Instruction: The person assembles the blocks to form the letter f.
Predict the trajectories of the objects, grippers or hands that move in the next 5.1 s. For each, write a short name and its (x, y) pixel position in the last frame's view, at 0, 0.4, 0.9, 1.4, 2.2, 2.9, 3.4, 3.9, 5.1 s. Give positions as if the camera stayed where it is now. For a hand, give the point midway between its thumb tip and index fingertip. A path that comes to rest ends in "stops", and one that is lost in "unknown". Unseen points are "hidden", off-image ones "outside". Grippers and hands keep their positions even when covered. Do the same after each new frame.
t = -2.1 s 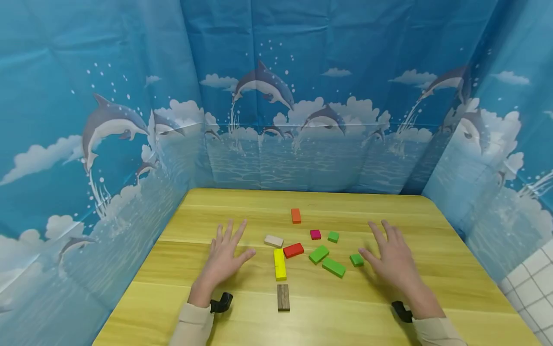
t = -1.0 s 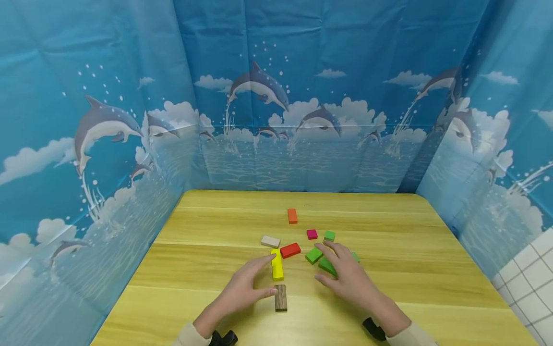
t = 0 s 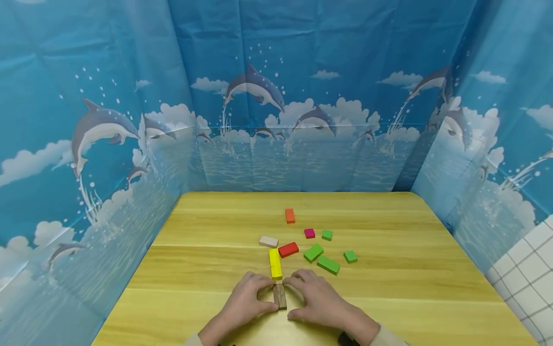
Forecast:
brown wooden block: (280, 297) (281, 298) (286, 299) (294, 299) (299, 301) stops
long yellow block: (276, 263) (276, 263) (276, 263) (276, 263) (276, 263) (277, 264) (276, 264) (276, 264) (289, 262)
left hand: (286, 294) (288, 295) (292, 297) (300, 297) (301, 293) (286, 264) (284, 262) (285, 264) (298, 262)
right hand: (293, 299) (291, 299) (296, 300) (305, 300) (310, 302) stops

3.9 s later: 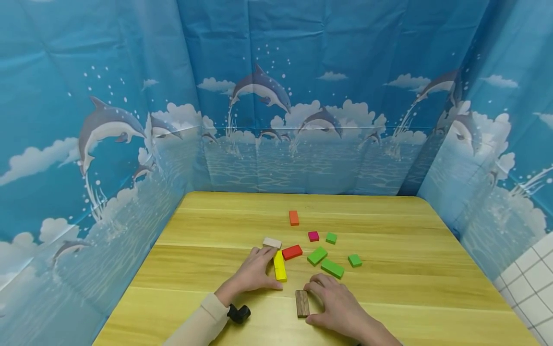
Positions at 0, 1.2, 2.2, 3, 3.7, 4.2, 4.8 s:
long yellow block: (280, 266) (293, 265) (300, 269) stops
red block: (292, 252) (303, 251) (309, 248) stops
left hand: (289, 266) (302, 265) (310, 269) (310, 269) (310, 270) (303, 254) (283, 239)
right hand: (312, 305) (315, 303) (314, 302) (316, 302) (314, 293) (311, 289) (311, 289)

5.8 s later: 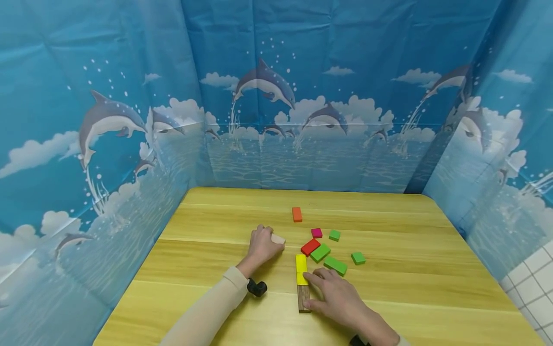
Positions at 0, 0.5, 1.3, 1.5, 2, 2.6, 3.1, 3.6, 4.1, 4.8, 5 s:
cream block: (277, 239) (279, 240) (293, 245) (293, 246) (298, 247) stops
left hand: (287, 238) (289, 237) (302, 243) (304, 244) (309, 245) (312, 244) (312, 245) (316, 244) (327, 245) (326, 249) (327, 250)

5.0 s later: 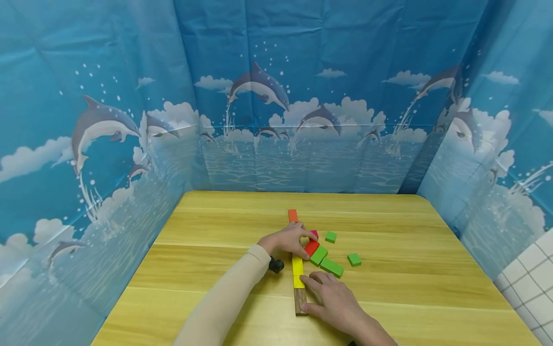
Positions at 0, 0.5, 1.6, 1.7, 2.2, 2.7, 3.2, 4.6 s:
red block: (311, 248) (312, 245) (293, 239) (290, 240) (279, 251) (277, 250) (277, 253) (281, 246)
left hand: (322, 250) (323, 246) (305, 240) (302, 241) (290, 250) (290, 251) (285, 253) (292, 248)

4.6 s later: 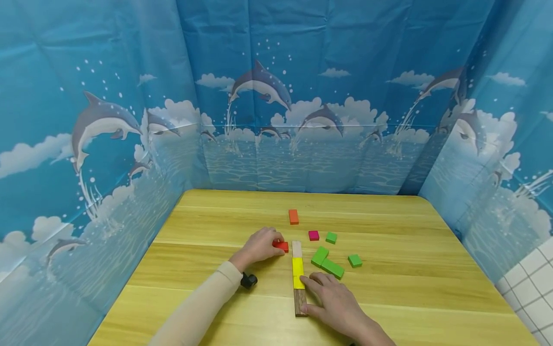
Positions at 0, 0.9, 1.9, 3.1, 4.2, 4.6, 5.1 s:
left hand: (293, 248) (297, 247) (297, 243) (309, 268) unknown
right hand: (309, 292) (309, 290) (310, 287) (327, 250) (327, 252) (326, 249) (328, 244)

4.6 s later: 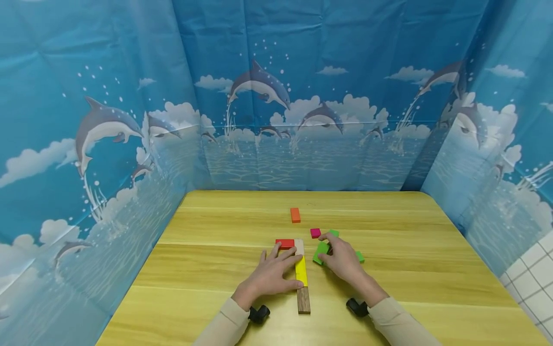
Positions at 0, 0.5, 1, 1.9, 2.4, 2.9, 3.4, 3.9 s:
long green block: (321, 252) (322, 250) (319, 246) (313, 242) stops

